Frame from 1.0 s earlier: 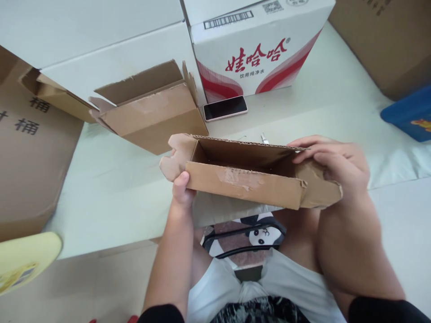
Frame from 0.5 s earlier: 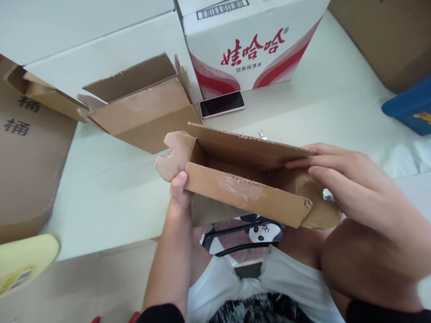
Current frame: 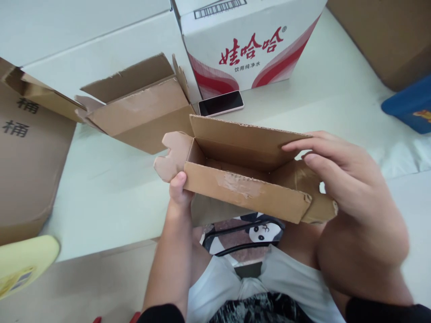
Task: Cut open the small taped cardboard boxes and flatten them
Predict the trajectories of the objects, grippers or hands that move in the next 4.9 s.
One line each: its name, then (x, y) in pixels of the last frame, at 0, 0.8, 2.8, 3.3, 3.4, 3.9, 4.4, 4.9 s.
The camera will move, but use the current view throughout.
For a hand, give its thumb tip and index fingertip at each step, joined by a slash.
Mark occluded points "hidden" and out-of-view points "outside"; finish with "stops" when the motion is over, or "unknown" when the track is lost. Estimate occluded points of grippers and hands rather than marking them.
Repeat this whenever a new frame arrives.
right hand: (304, 155)/(280, 154) (304, 150)/(288, 160) unknown

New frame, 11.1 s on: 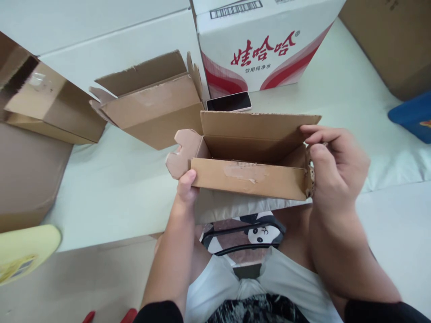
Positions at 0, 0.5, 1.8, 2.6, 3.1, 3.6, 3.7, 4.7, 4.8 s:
small brown cardboard box with notched end flaps: (249, 161) (249, 162) (249, 163) (249, 163) (246, 157) (240, 152) stops
right hand: (313, 147)/(302, 149) (309, 149)/(298, 147) (308, 152)/(298, 153) (317, 152)/(308, 154) (312, 143)/(297, 136) (287, 162)/(288, 148) (275, 170)/(265, 151) (269, 165)/(267, 147) (269, 164)/(266, 148)

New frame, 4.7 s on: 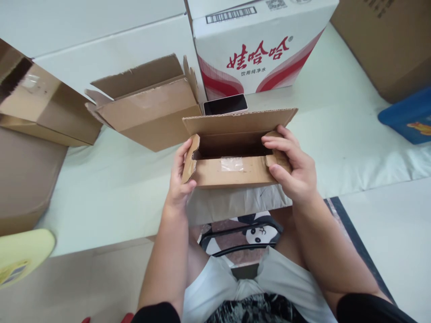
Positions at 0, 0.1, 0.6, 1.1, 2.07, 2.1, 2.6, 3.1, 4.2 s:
left hand: (192, 191)/(186, 142) (191, 190)/(185, 142) (190, 190)/(185, 141) (191, 186)/(186, 140) (190, 182)/(186, 140) (190, 182)/(186, 140) (188, 180)/(183, 143) (187, 179)/(183, 143) (191, 171)/(179, 141)
right hand: (264, 167)/(262, 149) (264, 166)/(261, 150) (264, 165)/(260, 158) (267, 164)/(260, 159) (270, 162)/(260, 160) (270, 162)/(260, 160) (271, 162)/(261, 162) (271, 165)/(259, 163) (270, 169)/(263, 153)

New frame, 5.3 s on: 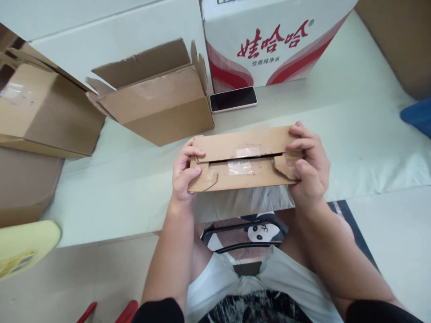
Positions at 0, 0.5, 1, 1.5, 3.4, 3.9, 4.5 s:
small brown cardboard box with notched end flaps: (242, 161) (224, 149) (263, 141) (250, 161) (259, 177) (258, 181) (252, 180)
white utility knife: hidden hidden hidden hidden (357, 172) (356, 186) (308, 209)
left hand: (200, 170)/(199, 158) (160, 156)/(169, 154) (218, 156)/(221, 159) (212, 152)/(225, 166) (230, 188)/(236, 160) (235, 189)/(241, 164) (237, 188)/(241, 163)
right hand: (295, 162)/(286, 149) (282, 153)/(271, 130) unknown

